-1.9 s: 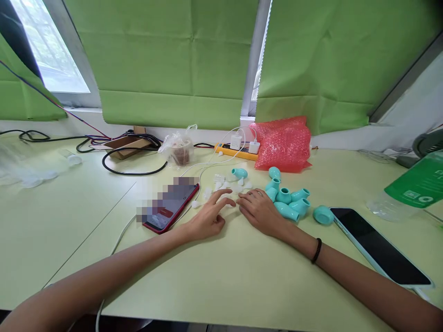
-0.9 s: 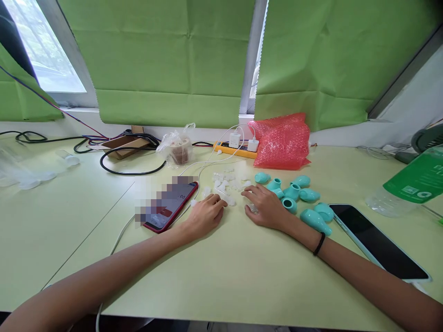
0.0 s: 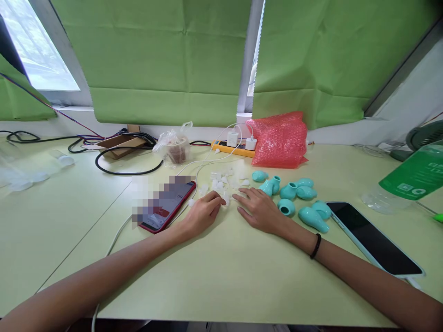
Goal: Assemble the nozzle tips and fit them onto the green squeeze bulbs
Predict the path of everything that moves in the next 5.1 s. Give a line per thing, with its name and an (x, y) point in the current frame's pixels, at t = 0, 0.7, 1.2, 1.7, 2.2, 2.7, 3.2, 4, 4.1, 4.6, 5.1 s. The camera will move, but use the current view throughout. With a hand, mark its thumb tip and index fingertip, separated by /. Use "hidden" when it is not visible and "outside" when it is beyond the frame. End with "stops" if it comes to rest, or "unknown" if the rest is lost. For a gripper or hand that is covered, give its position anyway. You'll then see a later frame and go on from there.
translucent nozzle connector: hidden hidden hidden hidden (230, 223) (241, 212) (237, 216) (236, 214) (236, 212) (235, 208) (235, 208)
left hand: (219, 204)/(226, 206) (224, 208)/(225, 206) (223, 206)/(224, 204) (224, 207)/(225, 205) (223, 205)/(223, 205) (227, 207)/(227, 208) (230, 211)/(230, 211) (231, 211)/(232, 214) (231, 211)/(233, 212) (229, 208)/(235, 205) (227, 207)/(233, 204)
right hand: (240, 207)/(233, 198) (241, 203)/(235, 197) (241, 209)/(222, 198) (239, 208)/(232, 203) (229, 227)/(226, 212) (239, 217)/(240, 213) (234, 221)/(237, 214) (234, 217)/(237, 211) (234, 217)/(236, 210) (235, 212)/(239, 205) (236, 211)/(240, 205)

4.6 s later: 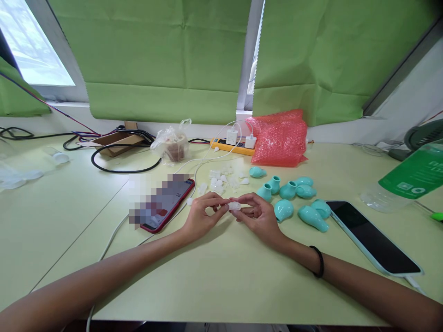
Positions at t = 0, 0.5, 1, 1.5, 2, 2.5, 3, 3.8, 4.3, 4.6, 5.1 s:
left hand: (229, 206)/(234, 204) (226, 205)/(232, 203) (228, 209)/(233, 205) (226, 208)/(233, 204) (225, 210)/(236, 203) (225, 212)/(238, 204) (224, 214)/(239, 203) (231, 212)/(233, 201) (231, 216)/(231, 205) (231, 216)/(232, 203) (233, 213)/(231, 209)

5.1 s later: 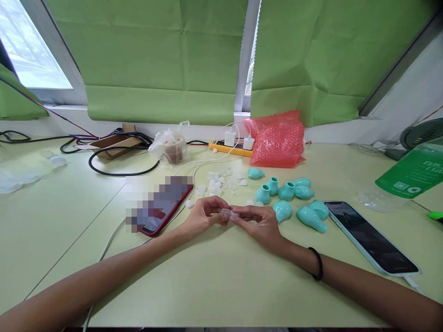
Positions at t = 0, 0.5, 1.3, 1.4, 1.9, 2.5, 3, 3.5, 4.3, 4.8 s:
green squeeze bulb: (262, 195) (262, 195) (262, 195) (262, 195) (262, 195) (262, 195) (260, 183) (222, 227) (242, 225) (244, 231)
translucent nozzle connector: (230, 215) (230, 213) (228, 215) (228, 215) (228, 216) (230, 215) (225, 209) (211, 205) (221, 216) (222, 224)
left hand: (231, 215)/(230, 211) (227, 208)/(226, 209) (226, 206)/(228, 211) (225, 206)/(227, 211) (228, 209)/(227, 206) (230, 214)/(231, 205) (234, 212)/(232, 203) (212, 208)/(207, 206) (226, 218)/(223, 215) (230, 226)/(231, 223)
right hand: (233, 218)/(230, 209) (231, 219)/(229, 208) (231, 219)/(228, 209) (230, 220)/(229, 209) (230, 222)/(227, 212) (241, 202)/(238, 187) (259, 187)/(254, 182) (225, 234)/(222, 210) (238, 230)/(230, 216) (235, 230)/(230, 220)

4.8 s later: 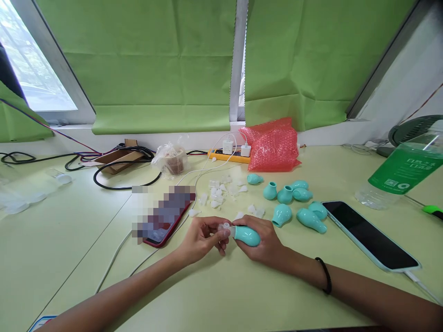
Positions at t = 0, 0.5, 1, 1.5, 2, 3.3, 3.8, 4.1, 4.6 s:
green squeeze bulb: (247, 236) (245, 235) (246, 232) (249, 235) (249, 229) (249, 236) (245, 228) (259, 168) (279, 181)
translucent nozzle connector: (226, 231) (227, 234) (227, 228) (230, 227) (230, 221) (232, 228) (231, 222) (266, 156) (282, 170)
white cone nozzle tip: (193, 212) (193, 212) (201, 214) (209, 215) (217, 216) (221, 223) (221, 218) (270, 146) (284, 165)
left hand: (233, 232)/(234, 229) (231, 240)/(235, 232) (213, 216)/(222, 209) (196, 214)/(199, 214) (221, 215)/(223, 214) (224, 225)/(224, 224) (216, 214)/(222, 211) (218, 220)/(225, 217) (226, 248)/(240, 236)
right hand: (239, 236)/(233, 226) (229, 249)/(229, 235) (231, 240)/(232, 231) (235, 234)/(236, 229) (234, 232)/(232, 225) (234, 238)/(232, 233) (233, 229)/(229, 223) (263, 160)/(267, 145) (278, 171)/(279, 163)

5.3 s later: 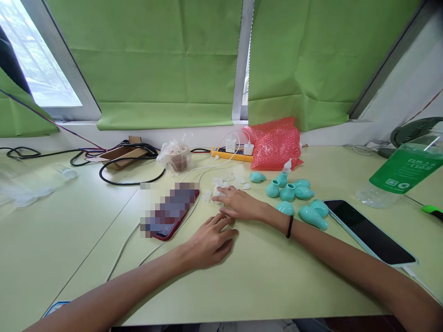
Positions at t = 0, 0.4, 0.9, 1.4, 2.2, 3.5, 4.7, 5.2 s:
translucent nozzle connector: hidden (236, 205) (236, 205) (233, 230) (236, 229) (233, 227) stops
left hand: (231, 242)/(241, 237) (227, 234)/(235, 229) (227, 222)/(230, 204) (230, 235)/(235, 228) (234, 235)/(235, 229) (232, 231)/(234, 227) stops
right hand: (223, 209)/(214, 200) (237, 210)/(231, 204) (238, 209)/(232, 200) (262, 207)/(258, 207) (249, 218)/(245, 221) (239, 224)/(233, 223) (239, 224)/(231, 223) (239, 232)/(231, 226)

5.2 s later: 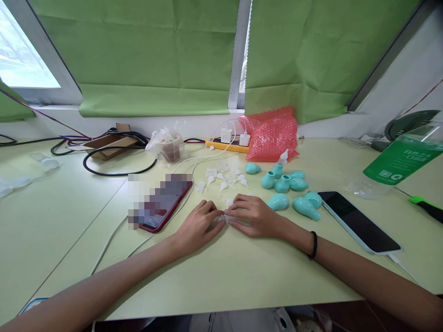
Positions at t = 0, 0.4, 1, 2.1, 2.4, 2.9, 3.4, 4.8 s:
green squeeze bulb: (278, 202) (278, 202) (278, 202) (278, 202) (274, 204) (247, 217) (244, 225) (240, 236)
translucent nozzle connector: (225, 219) (225, 218) (225, 215) (216, 215) (218, 215) (214, 219) (218, 212) (222, 232)
left hand: (225, 222)/(225, 221) (225, 221)/(225, 220) (226, 221)/(227, 211) (226, 223)/(224, 212) (225, 224)/(224, 213) (218, 226)/(231, 216) (227, 218)/(219, 203) (219, 217)/(211, 237)
right hand: (232, 224)/(223, 218) (231, 224)/(226, 221) (229, 220)/(227, 208) (239, 217)/(230, 208) (289, 200)/(277, 204) (250, 227)/(240, 213) (242, 234)/(236, 219) (234, 236)/(229, 230)

